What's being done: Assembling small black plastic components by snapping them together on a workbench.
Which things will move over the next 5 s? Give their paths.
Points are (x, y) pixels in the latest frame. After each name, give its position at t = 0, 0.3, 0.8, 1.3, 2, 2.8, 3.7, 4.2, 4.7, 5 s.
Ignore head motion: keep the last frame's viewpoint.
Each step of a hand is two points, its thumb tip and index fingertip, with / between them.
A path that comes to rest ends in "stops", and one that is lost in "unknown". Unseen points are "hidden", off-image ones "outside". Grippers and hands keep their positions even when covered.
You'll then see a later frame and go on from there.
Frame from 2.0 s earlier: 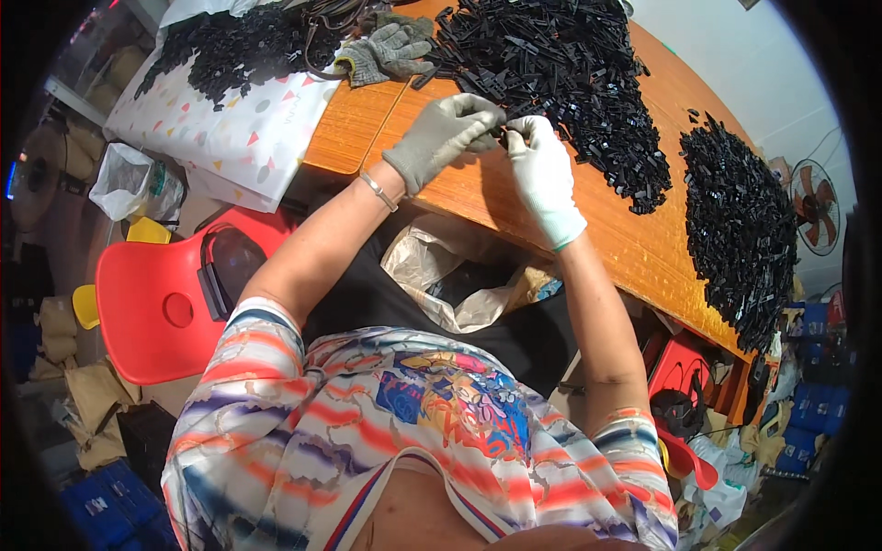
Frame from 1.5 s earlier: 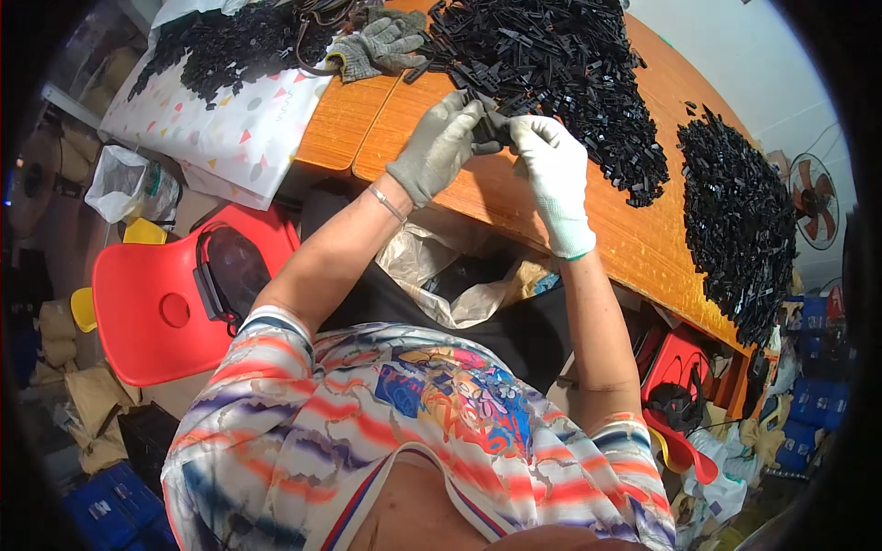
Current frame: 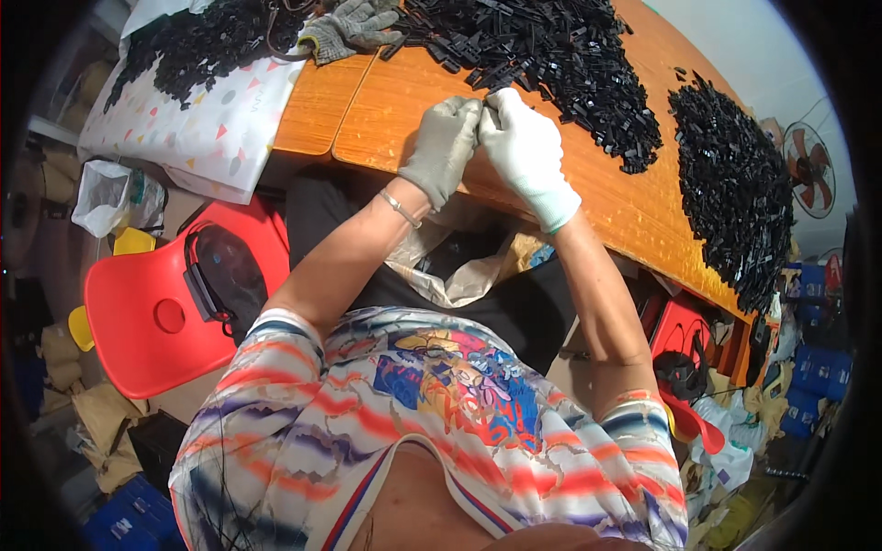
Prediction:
long black plastic clip body: hidden hidden (500, 94) (500, 94) (494, 107) (508, 106) (508, 111) (510, 109) (508, 114) (502, 119)
small black plastic clip lever: hidden hidden (533, 117) hidden hidden (522, 122) (521, 103) (519, 103) (517, 117) (518, 113)
left hand: (478, 98)/(483, 119) (488, 114)/(491, 112) (471, 169)/(483, 159) (459, 148)/(462, 135) (478, 101)/(469, 99) (507, 112)/(501, 110) (499, 116)/(509, 113) (503, 115)/(511, 112) (502, 118)/(507, 116) (498, 108)/(503, 121)
right hand: (485, 111)/(492, 107) (515, 117)/(510, 111) (482, 160)/(480, 167) (531, 113)/(539, 116) (530, 132)/(531, 136) (534, 113)/(521, 122) (530, 112)/(526, 105) (528, 110)/(526, 104) (511, 118)/(520, 106) (505, 120)/(514, 119)

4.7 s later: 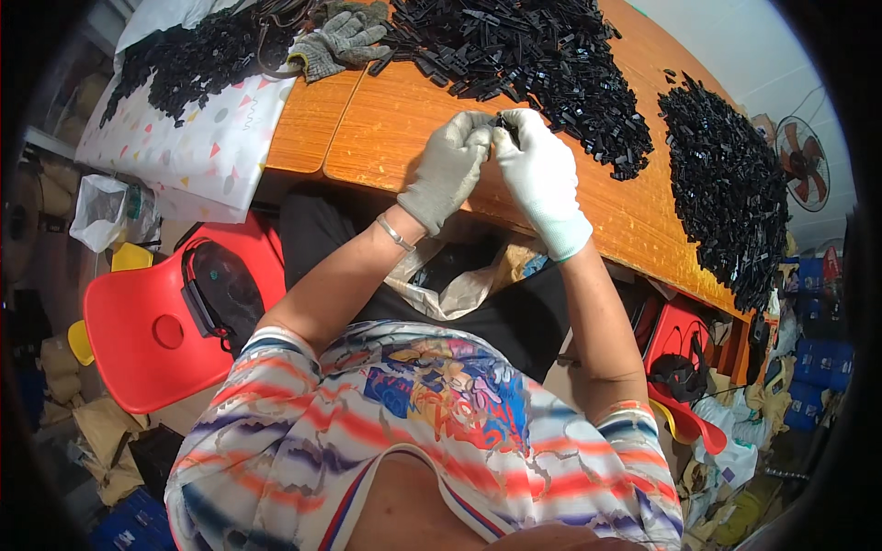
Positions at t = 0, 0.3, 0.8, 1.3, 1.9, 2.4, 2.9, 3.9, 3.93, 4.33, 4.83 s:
long black plastic clip body: hidden hidden hidden hidden (487, 84) (468, 95) (460, 102) (478, 104) (479, 103) (481, 102) (475, 109)
small black plastic clip lever: hidden hidden hidden hidden hidden (528, 115) (500, 113) (485, 97) (486, 97) (488, 96) hidden
left hand: (490, 127)/(496, 125) (487, 117)/(492, 129) (483, 126)/(489, 131) (462, 184)/(476, 173) (480, 91)/(478, 77) (478, 101)/(463, 89) (477, 112)/(471, 94) (471, 108)/(477, 108) (471, 108)/(477, 109) (474, 107)/(478, 107) (471, 110)/(479, 118)
right hand: (500, 127)/(509, 115) (493, 129)/(503, 127) (517, 127)/(511, 122) (473, 176)/(473, 192) (504, 82)/(511, 92) (516, 120)/(532, 120) (507, 118)/(500, 115) (495, 102)/(492, 92) (496, 103)/(493, 92) (496, 103)/(492, 95) (474, 121)/(480, 113)

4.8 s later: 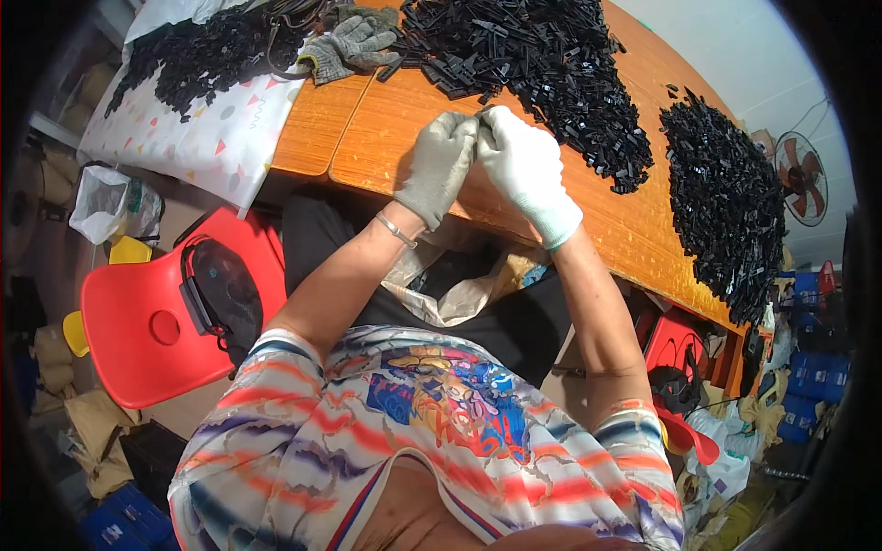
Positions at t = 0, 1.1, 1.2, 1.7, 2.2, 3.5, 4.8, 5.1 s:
long black plastic clip body: (486, 115) (486, 115) (486, 115) (487, 115) (479, 132) (488, 118) (479, 111) (482, 111)
small black plastic clip lever: hidden hidden hidden (543, 126) (520, 146) hidden (486, 99) (487, 98)
left hand: (476, 119)/(483, 127) (458, 191)/(466, 176) (439, 216)/(446, 190) (472, 123)/(477, 106) (460, 127)/(468, 115) (486, 125)/(490, 120) (469, 117)/(472, 134) (471, 117)/(476, 134)
right hand: (479, 130)/(485, 122) (471, 178)/(466, 189) (490, 193)/(484, 191) (547, 130)/(551, 121) (527, 149)/(529, 140) (486, 144)/(488, 144) (498, 110)/(496, 98) (497, 112)/(497, 100)

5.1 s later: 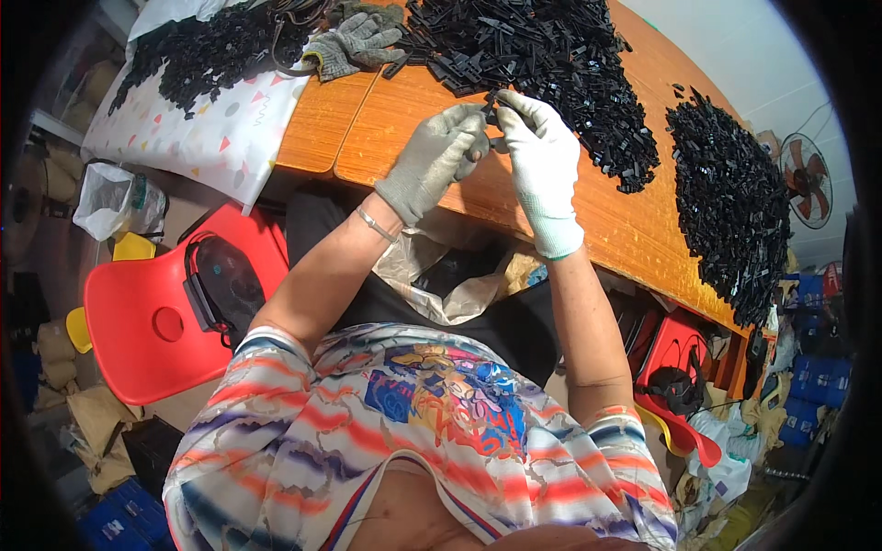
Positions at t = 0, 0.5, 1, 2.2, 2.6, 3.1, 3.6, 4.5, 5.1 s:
long black plastic clip body: (488, 109) (486, 113) (487, 126) (492, 120) (494, 119) (491, 122) (492, 121) hidden hidden
long black plastic clip body: (506, 130) (506, 130) (506, 130) (506, 130) (506, 130) (506, 130) (506, 130) (506, 130) (519, 145)
small black plastic clip lever: (493, 96) (493, 106) hidden (499, 112) (503, 113) (498, 123) hidden hidden hidden
left hand: (477, 115)/(482, 132) (479, 118)/(487, 132) (479, 123)/(487, 136) (481, 116)/(496, 139) (481, 117)/(481, 144) (483, 123)/(481, 147) (488, 115)/(487, 139) (441, 225)/(451, 204) (505, 144)/(496, 136)
right hand: (503, 111)/(503, 98) (492, 119)/(500, 107) (483, 128)/(494, 126) (514, 113)/(507, 111) (509, 117)/(503, 110) (494, 128)/(501, 121) (498, 122)/(503, 122) (465, 216)/(467, 220) (543, 134)/(550, 129)

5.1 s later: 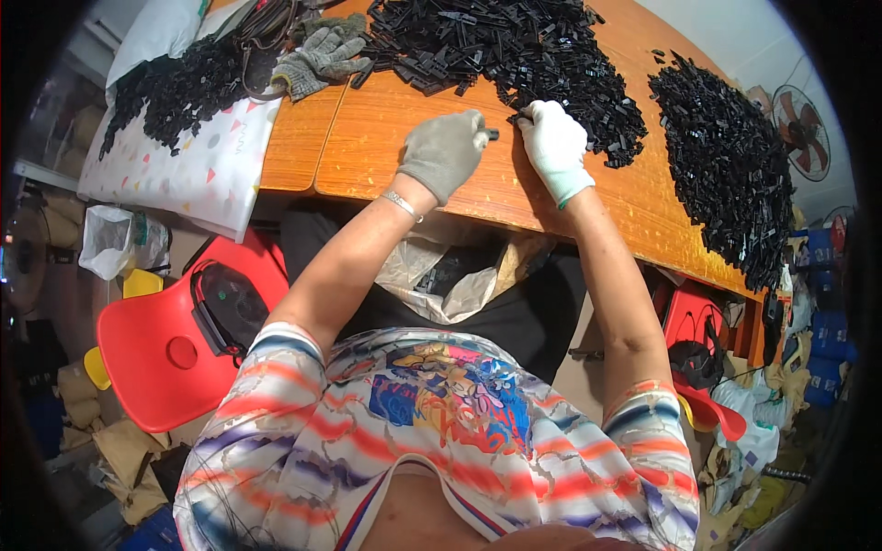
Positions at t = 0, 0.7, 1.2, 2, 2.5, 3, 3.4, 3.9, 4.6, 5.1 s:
long black plastic clip body: (489, 135) (469, 136) (462, 120) (453, 118) (455, 123) (459, 126) (454, 130) (447, 136) hidden hidden
small black plastic clip lever: (518, 118) hidden hidden (465, 107) (462, 117) (467, 128) (464, 127) (460, 125) hidden hidden
left hand: (482, 135)/(473, 129) (459, 148)/(457, 130) (456, 130)/(462, 125) (447, 127)/(459, 132) (456, 130)/(463, 129) (451, 129)/(458, 133) (440, 118)/(451, 132) (432, 138)/(440, 124) (403, 177)/(406, 159) (438, 91)/(430, 84)
right hand: (522, 120)/(529, 113) (519, 138)/(521, 143) (502, 127)/(494, 127) (474, 110)/(471, 100) (466, 124)/(467, 113) (461, 131)/(466, 120) (450, 130)/(457, 124) (467, 128)/(458, 142) (512, 112)/(530, 123) (518, 126)/(526, 123)

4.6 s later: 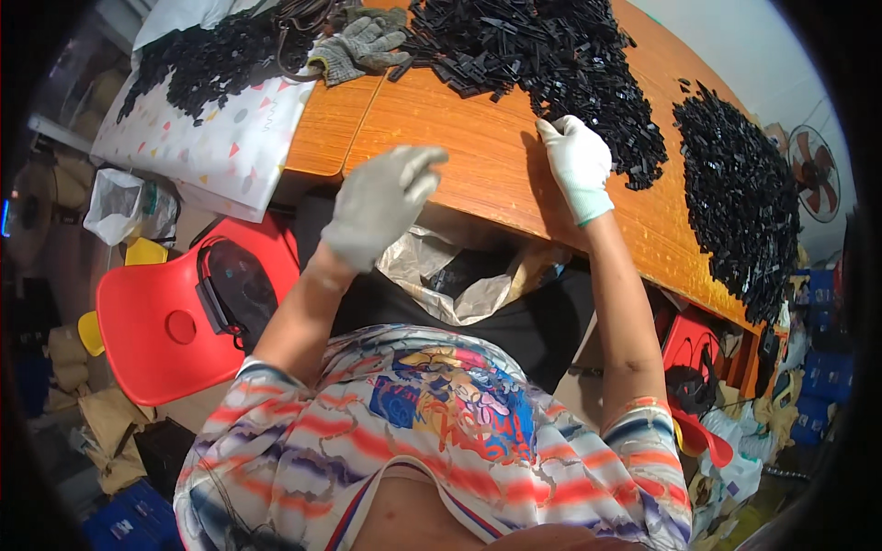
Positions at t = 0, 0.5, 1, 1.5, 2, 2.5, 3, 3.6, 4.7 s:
long black plastic clip body: hidden (472, 88) (496, 129) (475, 124) (481, 125) (492, 125) (502, 125) hidden hidden
small black plastic clip lever: hidden (545, 135) (507, 118) (491, 109) (488, 117) (499, 115) (510, 114) hidden hidden
left hand: (431, 175)/(435, 158) (469, 95)/(461, 87) (488, 136)/(491, 125) (465, 120)/(482, 127) (473, 130)/(483, 137) (471, 133)/(480, 145) (491, 124)/(496, 133) (449, 198)/(457, 172) (451, 123)/(461, 110)
right hand: (539, 124)/(556, 137) (543, 138)/(551, 136) (512, 125)/(515, 124) (503, 118)/(495, 112) (493, 122)/(493, 114) (481, 141)/(486, 136) (511, 122)/(506, 121) (462, 182)/(461, 193) (550, 139)/(543, 132)

